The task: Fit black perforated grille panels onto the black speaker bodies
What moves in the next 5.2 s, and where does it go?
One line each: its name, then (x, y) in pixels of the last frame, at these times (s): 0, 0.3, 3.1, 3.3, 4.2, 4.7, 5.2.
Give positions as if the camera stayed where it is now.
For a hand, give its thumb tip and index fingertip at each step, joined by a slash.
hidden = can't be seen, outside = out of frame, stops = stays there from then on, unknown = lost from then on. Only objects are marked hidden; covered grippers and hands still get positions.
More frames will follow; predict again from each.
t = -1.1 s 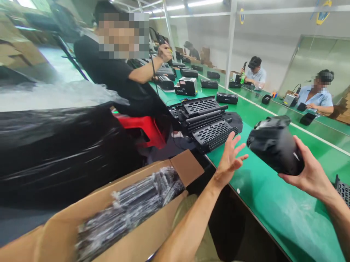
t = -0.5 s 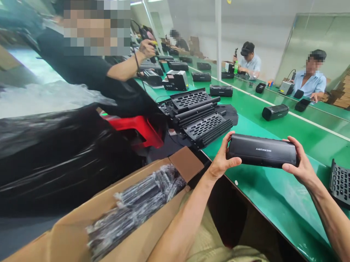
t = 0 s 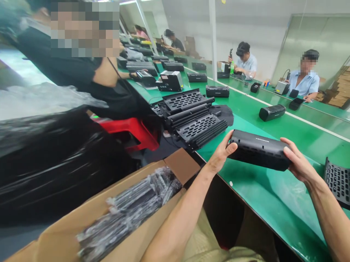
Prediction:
black speaker body with grille: (259, 150) (259, 153) (330, 132) stops
black perforated grille panel: (337, 182) (337, 182) (337, 182) (344, 169) (256, 171) stops
thin black mesh sheet: hidden hidden hidden hidden (220, 117) (239, 122) (261, 138)
thin black mesh sheet: hidden hidden hidden hidden hidden (235, 130) (255, 150)
left hand: (238, 145)/(237, 131) (241, 138)/(239, 134) (250, 148)/(248, 146) (250, 148)/(249, 146) (229, 153)/(230, 157) (229, 149)/(227, 147) (251, 152)/(250, 135)
right hand: (283, 148)/(280, 140) (278, 153)/(275, 148) outside/(349, 158) (340, 141)/(336, 139) (223, 125)/(225, 126) (244, 118)/(247, 125) (268, 127)/(261, 132)

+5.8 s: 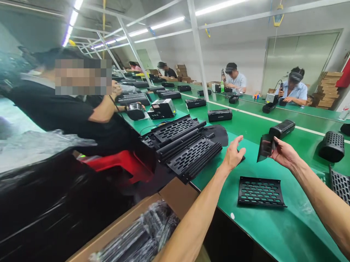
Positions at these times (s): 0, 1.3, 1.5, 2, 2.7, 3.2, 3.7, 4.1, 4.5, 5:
black perforated grille panel: (261, 192) (263, 191) (260, 193) (264, 195) (264, 201) stops
thin black mesh sheet: (265, 148) (262, 191) (260, 195) (263, 199) (264, 206) stops
left hand: (245, 150)/(243, 139) (245, 178)/(242, 167) (247, 179)/(244, 178) (252, 188)/(247, 179) (248, 187)/(246, 188) (248, 189)/(248, 187) (247, 190)/(248, 188) (247, 188)/(247, 189) (246, 187)/(247, 187) (245, 187)/(247, 186)
right hand: (272, 138)/(267, 139) (279, 183)/(285, 183) (279, 183)/(281, 184) (278, 192)/(280, 191) (282, 200)/(281, 197) stops

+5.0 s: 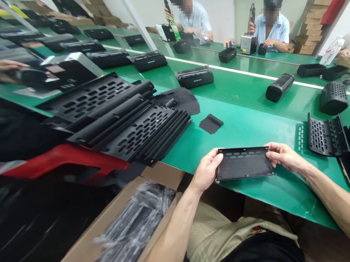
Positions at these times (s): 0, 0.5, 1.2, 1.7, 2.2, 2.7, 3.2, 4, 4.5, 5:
black speaker body: (279, 87) (279, 87) (279, 87) (288, 67) (305, 30) (246, 119) (221, 152) (223, 142) (238, 131) (271, 110)
black perforated grille panel: (245, 163) (245, 164) (226, 167) (215, 156) (219, 156) (219, 156) (210, 168) (219, 158) (236, 142) (250, 127)
thin black mesh sheet: (245, 165) (245, 166) (229, 166) (224, 158) (222, 155) (226, 151) hidden hidden hidden hidden
left hand: (225, 153)/(228, 151) (226, 155)/(229, 150) (220, 149)/(242, 158) (205, 158)/(227, 153) (204, 156)/(220, 151) (214, 159)/(221, 143) (221, 163)/(221, 137) (219, 154)/(218, 132) (212, 147)/(197, 106) (226, 124)/(244, 120)
right hand: (264, 156)/(264, 153) (264, 157)/(264, 153) (263, 99)/(272, 96) unknown

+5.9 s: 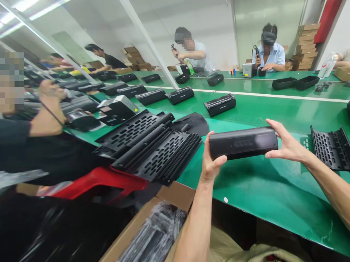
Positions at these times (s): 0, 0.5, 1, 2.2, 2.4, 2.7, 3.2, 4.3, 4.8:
black speaker body: (243, 143) (243, 146) (245, 146) (284, 105) (287, 105) (293, 113) stops
black perforated grille panel: (244, 156) (243, 158) (245, 151) (286, 98) (290, 99) (295, 107) stops
black perforated grille panel: (331, 148) (331, 148) (331, 148) (331, 148) (331, 148) (333, 154) (255, 174) stops
thin black mesh sheet: (209, 145) (209, 145) (209, 145) (209, 145) (209, 145) (209, 145) (209, 145) (237, 152) (247, 157)
left hand: (226, 157)/(214, 132) (226, 155)/(217, 137) (221, 149)/(225, 144) (231, 148)/(228, 144) (232, 148)/(229, 144) (234, 149)/(232, 146) (213, 149)/(219, 148) (233, 144)/(231, 147) (230, 155)/(226, 160)
right hand: (263, 157)/(263, 124) (263, 152)/(265, 131) (265, 146)/(265, 130) (289, 105)/(285, 113) (292, 107)/(296, 109) (309, 132)/(316, 133) (268, 166)/(274, 167) (230, 137)/(237, 140) (258, 158)/(265, 162)

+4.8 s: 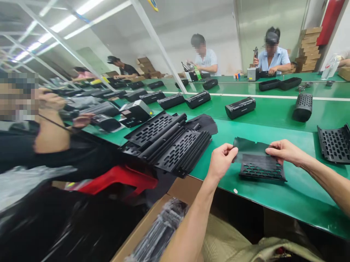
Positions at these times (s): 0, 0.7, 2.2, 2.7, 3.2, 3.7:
thin black mesh sheet: (254, 151) (263, 170) (260, 172) stops
left hand: (238, 149)/(234, 155) (245, 160)/(243, 161) (241, 170)/(237, 160) (241, 170)/(238, 160) stops
right hand: (264, 153)/(270, 157) (278, 158)/(279, 160) (275, 161)/(275, 161) stops

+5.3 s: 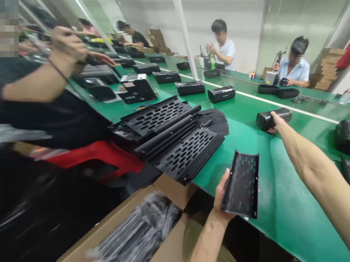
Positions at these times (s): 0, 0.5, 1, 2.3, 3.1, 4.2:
black speaker body: hidden (295, 107) (312, 146) (260, 171) (278, 150) (280, 172)
black perforated grille panel: (242, 184) (243, 181) (246, 179) hidden (261, 170) (268, 185)
thin black mesh sheet: (242, 184) (242, 181) (247, 179) hidden hidden hidden
left hand: (230, 169)/(253, 173) (227, 168)/(253, 167) (230, 176)/(247, 167) (253, 177)/(246, 150) (249, 161)/(261, 156) (244, 186)/(232, 152)

